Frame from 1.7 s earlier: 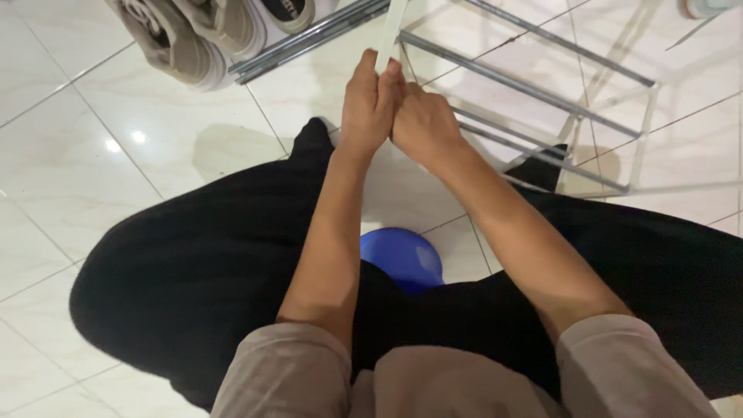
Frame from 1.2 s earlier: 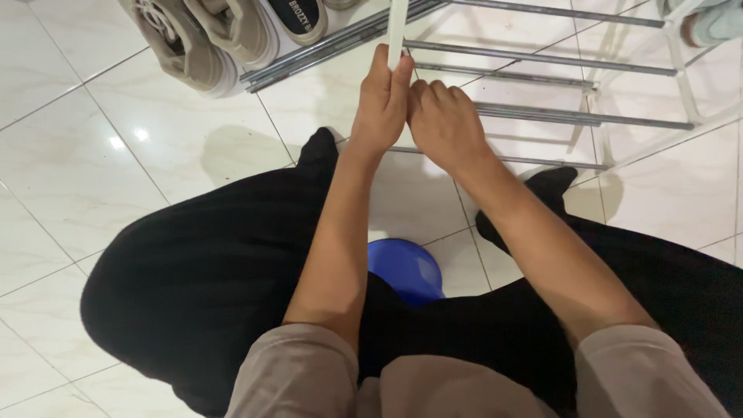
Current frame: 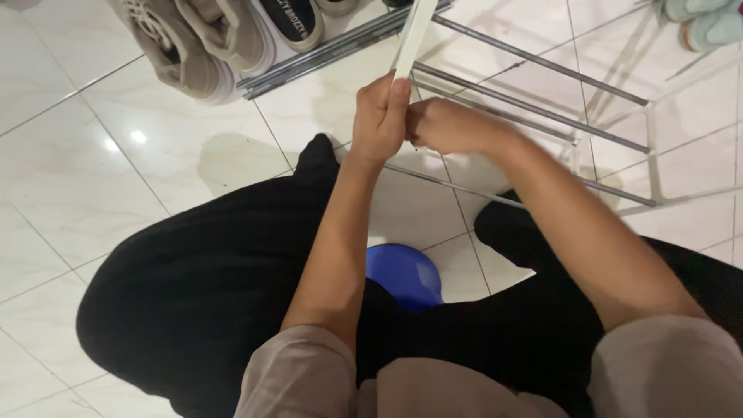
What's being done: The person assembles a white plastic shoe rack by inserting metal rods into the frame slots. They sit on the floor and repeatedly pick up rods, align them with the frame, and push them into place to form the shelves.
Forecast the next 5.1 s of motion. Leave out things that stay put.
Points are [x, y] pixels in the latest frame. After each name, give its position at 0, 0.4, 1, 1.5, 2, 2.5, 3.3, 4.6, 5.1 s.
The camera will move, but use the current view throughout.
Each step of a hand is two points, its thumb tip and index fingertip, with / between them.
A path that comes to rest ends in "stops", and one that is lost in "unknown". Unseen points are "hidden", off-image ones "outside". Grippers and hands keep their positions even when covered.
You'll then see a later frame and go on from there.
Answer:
white plastic shoe rack: [528, 104] [524, 108] [528, 100] [515, 95] [522, 83] [522, 78] [518, 78] [501, 77] [492, 72]
silver metal rod: [528, 163] [538, 142] [528, 143] [506, 136] [496, 132] [500, 125] [486, 120] [460, 126] [472, 114]
left hand: [402, 75]/[406, 96] [376, 51]/[394, 91] [376, 52]/[396, 77] [401, 62]/[393, 65] [459, 121]/[443, 89] [513, 140]/[494, 128] [553, 162]/[556, 131] [563, 183]/[557, 174] [568, 170]/[592, 153]
right hand: [405, 112]/[426, 125] [405, 116]/[410, 115] [399, 96]/[414, 106] [508, 148]/[531, 151] [515, 142]/[516, 137] [598, 145]/[630, 145] [629, 145]/[628, 146] [637, 136]/[622, 147] [631, 136]/[617, 145]

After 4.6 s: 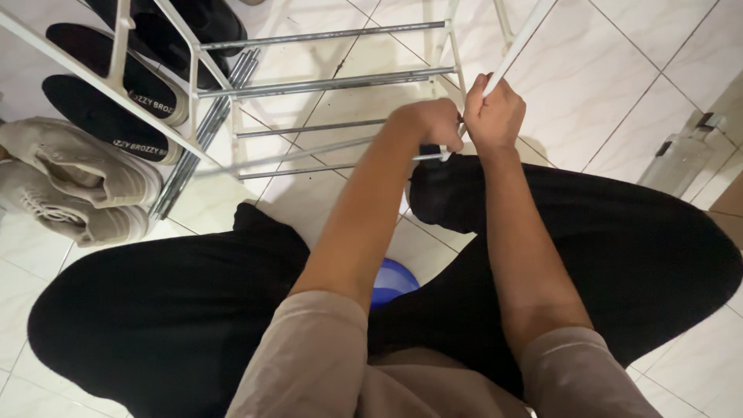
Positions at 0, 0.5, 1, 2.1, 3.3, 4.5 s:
white plastic shoe rack: [334, 91] [327, 91] [329, 103] [337, 106] [410, 15] outside
silver metal rod: [331, 147] [328, 136] [330, 157] [324, 180] [207, 219] [184, 197]
left hand: [449, 148]/[444, 140] [444, 135]/[453, 110] [446, 141]/[446, 137] [443, 128]/[427, 142] [297, 156]/[309, 111] [188, 244]/[182, 246]
right hand: [481, 75]/[480, 89] [478, 77]/[476, 88] [473, 81]/[473, 94] [485, 75]/[485, 84] [483, 97]/[509, 109] [271, 95]/[266, 90]

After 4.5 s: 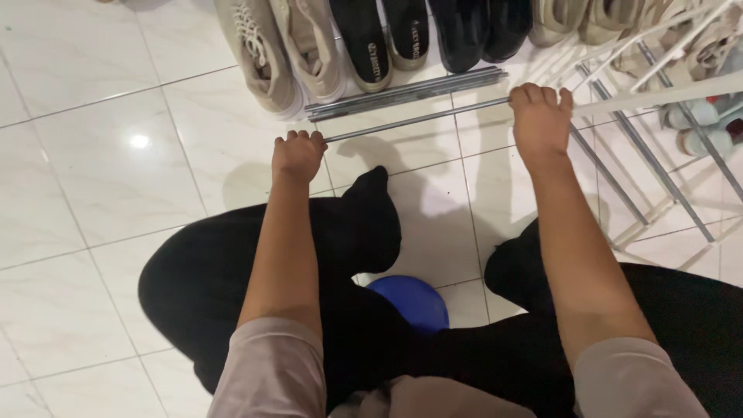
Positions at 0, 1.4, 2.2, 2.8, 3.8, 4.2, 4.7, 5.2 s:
white plastic shoe rack: [656, 157] [656, 157] [656, 157] [621, 158] [561, 153] [537, 165] [530, 183] [534, 173]
silver metal rod: [412, 121] [399, 118] [401, 131] [381, 112] stops
silver metal rod: [656, 168] [656, 168] [656, 168] [656, 168] [661, 190] [639, 206] [604, 216] [610, 206]
left hand: [324, 148]/[314, 144] [322, 124]/[320, 116] [351, 134]/[351, 131] [474, 169]/[474, 162] [522, 110]/[507, 82] [433, 120]/[429, 119] [445, 108]/[440, 118] [449, 95]/[442, 107]
right hand: [516, 105]/[514, 98] [444, 101]/[440, 90] [457, 135]/[453, 126] [592, 173]/[614, 156] [567, 157]/[572, 153] [503, 164]/[501, 146] [473, 139]/[475, 140] [466, 125]/[467, 126]

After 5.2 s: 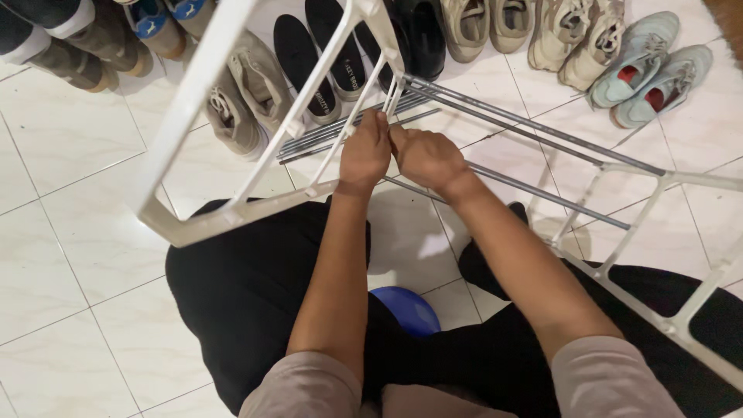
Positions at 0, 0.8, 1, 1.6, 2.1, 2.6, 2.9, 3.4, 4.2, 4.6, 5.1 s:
white plastic shoe rack: [493, 174] [485, 182] [488, 184] [496, 191] [485, 185] [493, 198] [470, 179] [481, 188] [475, 188] [482, 190] [474, 189]
silver metal rod: [511, 182] [485, 178] [490, 184] [492, 187] [483, 184] [485, 184] [462, 177] [474, 190] [461, 188] [473, 192] [452, 180]
left hand: [381, 117]/[380, 128] [378, 135]/[374, 132] [378, 134]/[379, 140] [379, 129]/[379, 134] [373, 129]/[369, 134] [374, 127]/[378, 143] [362, 133]/[355, 154] [370, 149]/[369, 160] [355, 148]/[356, 166] [364, 147]/[365, 156] [349, 136]/[349, 134]
right hand: [401, 139]/[404, 140] [392, 158]/[389, 140] [393, 157]/[400, 158] [397, 151]/[395, 150] [380, 156]/[383, 150] [387, 163]/[392, 159] [372, 162]/[375, 157] [379, 172]/[389, 173] [371, 178]/[368, 167] [368, 169]/[375, 177] [354, 135]/[364, 155]

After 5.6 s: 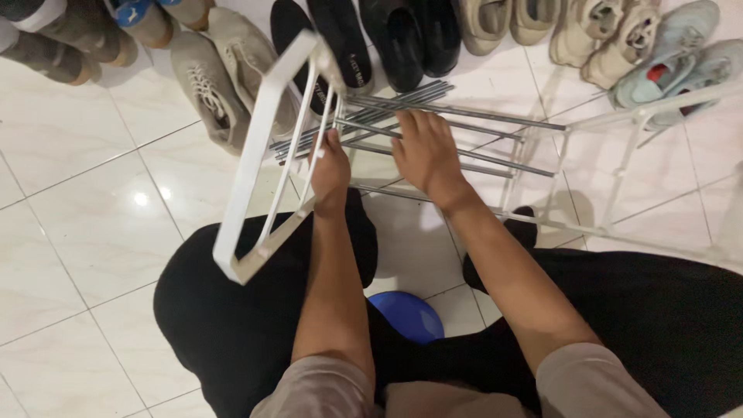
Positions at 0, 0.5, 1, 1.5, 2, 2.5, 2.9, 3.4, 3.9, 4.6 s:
white plastic shoe rack: [447, 151] [469, 156] [474, 149] [448, 150] [448, 143] [450, 148] [443, 150] [441, 145] [444, 147] [442, 141]
silver metal rod: [445, 149] [464, 150] [474, 148] [455, 143] [435, 146] [423, 161] [417, 162] [419, 154] [421, 165] [432, 161]
left hand: [333, 133]/[333, 139] [409, 148]/[399, 115] [477, 185]/[494, 156] [504, 175]/[525, 151] [506, 168]/[515, 157] [515, 172]/[500, 172] [512, 175]/[495, 172] [491, 175]/[506, 157] [518, 175]/[499, 174] [510, 172]/[514, 162]
right hand: [394, 139]/[399, 112] [486, 167]/[498, 145] [527, 188]/[571, 170] [521, 179]/[551, 163] [538, 156]/[543, 162] [535, 162]/[544, 162] [529, 163]/[540, 162] [529, 162]/[538, 160] [535, 162]/[536, 161] [527, 169]/[541, 157]

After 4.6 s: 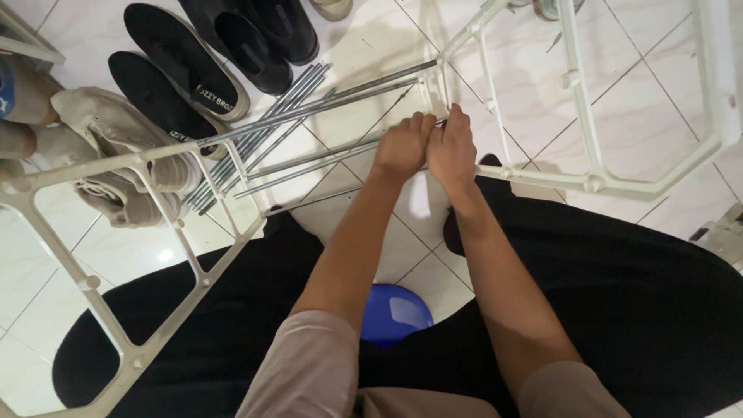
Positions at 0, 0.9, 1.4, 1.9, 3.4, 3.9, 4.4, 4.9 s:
white plastic shoe rack: [339, 134] [345, 134] [345, 134] [345, 133] [416, 112] stops
silver metal rod: [339, 158] [343, 160] [339, 165] [339, 168] [377, 158] [448, 148] [563, 70] [398, 124]
left hand: [428, 135]/[427, 122] [437, 134]/[435, 120] [444, 128]/[428, 134] [450, 130]/[429, 143] [464, 160]/[473, 139] [530, 122]/[527, 96] [462, 162]/[438, 130] [344, 194]/[328, 186]
right hand: [440, 127]/[455, 105] [448, 133]/[457, 104] [448, 128]/[454, 107] [452, 132]/[451, 108] [548, 113]/[565, 79] [486, 115]/[472, 112] [564, 68]/[554, 57] [479, 89]/[517, 13]

